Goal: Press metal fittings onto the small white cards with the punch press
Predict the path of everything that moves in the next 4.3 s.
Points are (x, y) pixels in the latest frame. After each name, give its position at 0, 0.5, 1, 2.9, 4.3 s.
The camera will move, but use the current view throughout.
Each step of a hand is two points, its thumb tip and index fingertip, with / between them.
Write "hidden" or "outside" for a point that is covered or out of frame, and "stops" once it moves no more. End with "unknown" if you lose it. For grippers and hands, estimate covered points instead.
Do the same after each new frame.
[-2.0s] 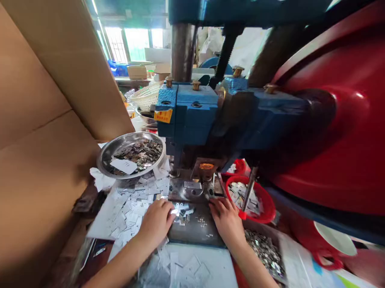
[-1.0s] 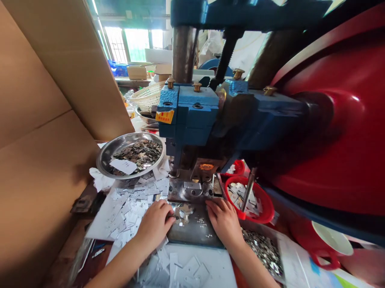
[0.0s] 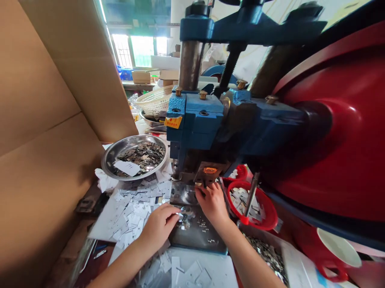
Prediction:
small white card: (190, 189) (190, 189) hidden (241, 189) hidden
small metal fitting: (180, 214) (191, 187) (192, 186) hidden hidden
left hand: (177, 214)/(182, 213) (186, 187)/(188, 186) (189, 184)/(190, 184) (163, 209)/(163, 206) (166, 216)/(163, 215)
right hand: (198, 187)/(196, 189) (202, 195)/(199, 188) (201, 193)/(196, 188) (242, 200)/(242, 196) (202, 195)/(200, 197)

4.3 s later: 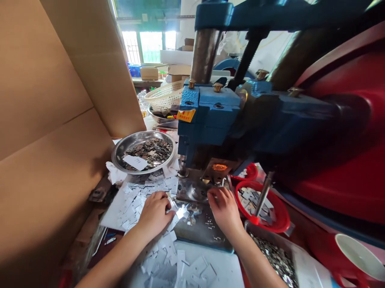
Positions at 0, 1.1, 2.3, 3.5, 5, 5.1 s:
small white card: (173, 205) (187, 214) (204, 188) stops
left hand: (173, 211)/(170, 210) (182, 223)/(190, 199) (198, 185)/(200, 183) (163, 205)/(165, 199) (192, 187)/(195, 186) (196, 184)/(198, 184)
right hand: (210, 193)/(207, 195) (198, 209)/(192, 203) (209, 186)/(208, 186) (222, 204)/(218, 202) (206, 195)/(204, 187) (209, 195)/(207, 186)

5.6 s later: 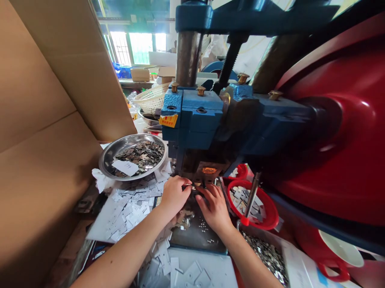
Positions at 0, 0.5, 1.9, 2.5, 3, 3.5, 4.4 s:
small white card: (194, 189) (194, 189) (194, 189) (194, 189) (194, 189) (245, 190) hidden
small black hand tool: hidden hidden (179, 189) (184, 189) (150, 217) hidden hidden
left hand: (188, 185)/(190, 183) (188, 186)/(190, 184) (179, 194)/(181, 181) (179, 196)/(185, 183) (152, 221)/(158, 213) (163, 226)/(163, 222) (173, 201)/(172, 209)
right hand: (198, 195)/(197, 189) (196, 196)/(197, 188) (263, 226)/(239, 212) (251, 222)/(233, 212) (210, 195)/(209, 191) (239, 204)/(242, 196) (197, 192)/(194, 189)

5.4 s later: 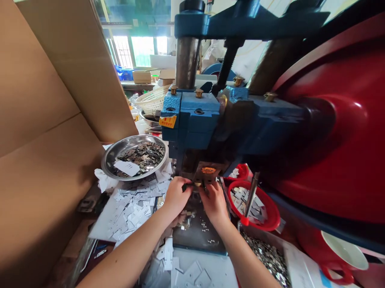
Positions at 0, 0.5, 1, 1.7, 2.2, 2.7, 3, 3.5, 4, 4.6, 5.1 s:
small metal fitting: hidden hidden hidden (184, 210) (185, 199) (190, 192) (191, 186) (192, 187) hidden hidden hidden
left hand: (189, 186)/(191, 182) (178, 188)/(181, 187) (186, 213)/(188, 211) (182, 210)/(187, 211) (183, 201)/(185, 200) (184, 191)/(187, 191) (189, 185)/(191, 184) (187, 186)/(189, 183) (171, 186)/(174, 185) (154, 229)/(157, 224) (169, 218)/(170, 217)
right hand: (201, 186)/(199, 186) (211, 192)/(209, 188) (220, 205)/(215, 204) (211, 207)/(208, 206) (202, 189)/(200, 191) (197, 194)/(194, 189) (201, 194)/(197, 188) (197, 195)/(195, 189) (247, 213)/(230, 205) (203, 190)/(203, 188) (229, 214)/(228, 207)

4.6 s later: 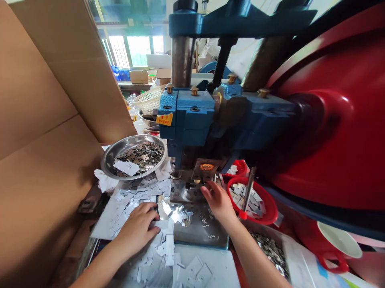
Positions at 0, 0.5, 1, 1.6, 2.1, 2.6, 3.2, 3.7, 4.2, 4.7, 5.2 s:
small white card: hidden (173, 214) (178, 212) (179, 209) (183, 207) (193, 187) stops
small metal fitting: hidden hidden hidden hidden hidden hidden hidden hidden hidden (184, 213) (181, 203)
left hand: (156, 227)/(158, 222) (170, 215)/(171, 214) (174, 215)/(178, 204) (174, 226)/(187, 199) (180, 218)/(185, 200) (189, 184)/(191, 180) (188, 183)/(192, 175) (176, 217)/(177, 214) (179, 214)/(176, 213) (181, 210)/(183, 215) (177, 200)/(182, 200)
right hand: (203, 188)/(203, 185) (229, 209)/(228, 203) (207, 202)/(202, 205) (200, 192)/(195, 190) (193, 209)/(186, 207) (201, 185)/(199, 184) (200, 182)/(198, 180) (217, 199)/(212, 199) (209, 205)/(205, 201) (213, 200)/(211, 200) (199, 188)/(195, 186)

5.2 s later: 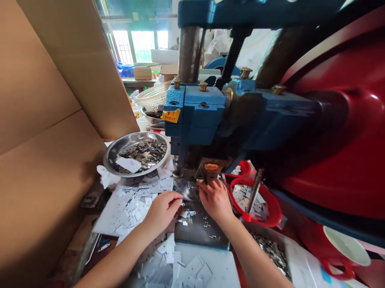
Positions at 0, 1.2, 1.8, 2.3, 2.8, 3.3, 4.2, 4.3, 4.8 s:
small white card: hidden hidden hidden hidden hidden (171, 223) (180, 211) (181, 212) (191, 202)
small metal fitting: (183, 202) (195, 184) hidden hidden hidden hidden hidden hidden hidden
left hand: (179, 199)/(184, 199) (191, 183)/(192, 180) (172, 187)/(174, 186) (158, 208)/(162, 205) (168, 208)/(171, 206) (167, 224)/(167, 223) (176, 215)/(182, 193) (176, 215)/(184, 192) (183, 196)/(187, 192)
right hand: (202, 188)/(197, 186) (208, 192)/(197, 186) unknown

